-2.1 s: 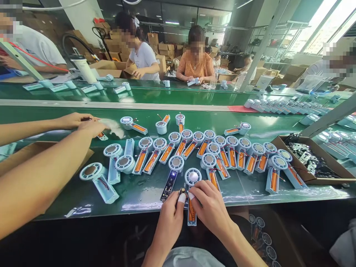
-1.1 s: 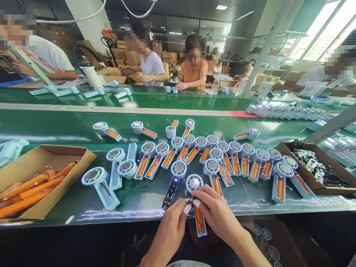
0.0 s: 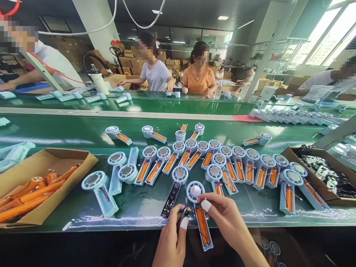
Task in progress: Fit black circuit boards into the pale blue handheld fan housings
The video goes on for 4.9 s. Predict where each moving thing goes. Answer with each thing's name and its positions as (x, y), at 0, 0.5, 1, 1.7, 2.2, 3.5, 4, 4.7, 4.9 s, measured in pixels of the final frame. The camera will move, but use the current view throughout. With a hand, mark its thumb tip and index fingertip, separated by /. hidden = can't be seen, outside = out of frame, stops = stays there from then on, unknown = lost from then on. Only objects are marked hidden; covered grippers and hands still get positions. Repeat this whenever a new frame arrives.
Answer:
left hand: (183, 220)/(184, 207) (189, 217)/(192, 216) (191, 217)/(195, 220) (186, 222)/(189, 209) (187, 220)/(193, 208) (178, 230)/(197, 209) (183, 230)/(198, 212) (181, 227)/(188, 205) (183, 225)/(190, 214)
right hand: (203, 201)/(197, 200) (200, 216)/(190, 216) (200, 219)/(190, 219) (200, 211)/(194, 215) (199, 207)/(194, 212) (201, 207)/(199, 207) (201, 219)/(193, 214) (204, 210)/(193, 210) (201, 213)/(189, 211)

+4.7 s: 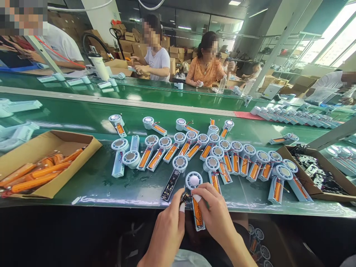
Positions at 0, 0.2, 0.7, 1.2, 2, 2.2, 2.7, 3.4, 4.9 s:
pale blue fan housing with orange battery: (196, 195) (196, 196) (196, 196) (196, 196) (196, 196) (198, 196) (194, 202) (196, 196) (201, 196)
black circuit board: (185, 199) (184, 199) (184, 199) (184, 202) (182, 202) (190, 203) (209, 238) (216, 222) (209, 216)
left hand: (179, 207)/(185, 190) (181, 206)/(186, 197) (182, 204)/(188, 196) (183, 206)/(190, 195) (187, 203)/(193, 197) (191, 207)/(197, 197) (193, 193)/(198, 206) (198, 196)/(199, 191) (200, 199)/(200, 188)
right hand: (200, 194)/(190, 193) (197, 196)/(186, 194) (197, 195)/(190, 195) (196, 194)/(191, 196) (196, 196)/(190, 196) (199, 194)/(194, 194) (197, 208)/(196, 211) (216, 195)/(212, 198) (207, 199)/(208, 224)

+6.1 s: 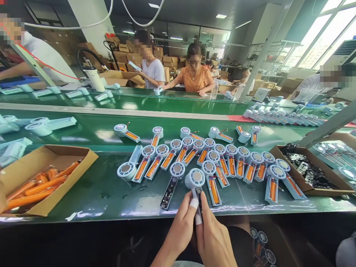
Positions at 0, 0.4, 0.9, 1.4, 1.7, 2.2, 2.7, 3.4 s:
black circuit board: (199, 202) (195, 195) (196, 195) (198, 193) stops
left hand: (196, 199)/(200, 193) (170, 201)/(172, 189) (170, 201)/(173, 189) (170, 208)/(173, 193) (173, 203)/(176, 189) stops
right hand: (201, 218)/(205, 193) (197, 209)/(201, 189) (200, 209)/(195, 194) (204, 210)/(200, 191) stops

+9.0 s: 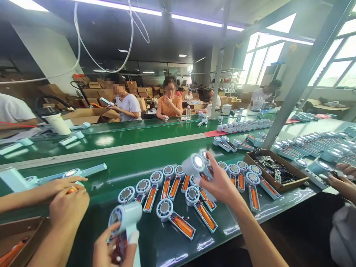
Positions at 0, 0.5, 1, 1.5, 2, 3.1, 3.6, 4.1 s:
pale blue fan housing with orange battery: (127, 230) (122, 266) (138, 250) (137, 237) (138, 234) hidden hidden (142, 249)
pale blue fan housing with orange battery: (200, 169) (157, 252) (165, 246) (163, 244) (161, 241) (162, 231) stops
pale blue fan housing with orange battery: (174, 217) (174, 217) (174, 217) (174, 217) (174, 217) (186, 218) (186, 227) (186, 227)
left hand: (132, 235)/(117, 224) (127, 265)/(122, 251) (147, 254)/(141, 238) (158, 235)/(157, 217) (154, 234)/(143, 216) unknown
right hand: (197, 178)/(205, 152) (163, 265)/(164, 214) (177, 191)/(175, 187) (164, 172)/(165, 169) (170, 172)/(168, 167) (165, 247)/(159, 232) (254, 164)/(252, 161) (263, 155)/(264, 155)

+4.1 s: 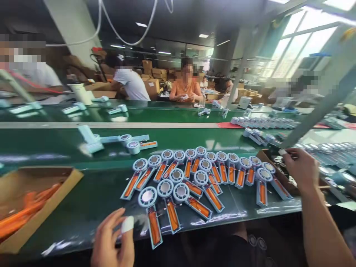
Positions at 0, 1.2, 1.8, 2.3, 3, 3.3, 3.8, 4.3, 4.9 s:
pale blue fan housing with orange battery: (151, 211) (149, 215) (149, 216) (148, 220) stops
black circuit board: (289, 154) (149, 220) (125, 236) (130, 232) (129, 238) (135, 232) stops
left hand: (126, 224)/(122, 212) (153, 220)/(154, 214) (141, 222)/(142, 227) (138, 227)/(141, 239) (138, 230)/(142, 226) (138, 232)/(144, 243) (134, 239)/(143, 239) (130, 247)/(143, 241) (136, 239)/(144, 242)
right hand: (281, 153)/(281, 153) (159, 203)/(151, 206) (150, 224)/(136, 226) (148, 224)/(139, 229) (151, 224)/(144, 230) (150, 223)/(145, 231) (148, 223)/(146, 231) (149, 223)/(147, 232) (148, 223)/(144, 229)

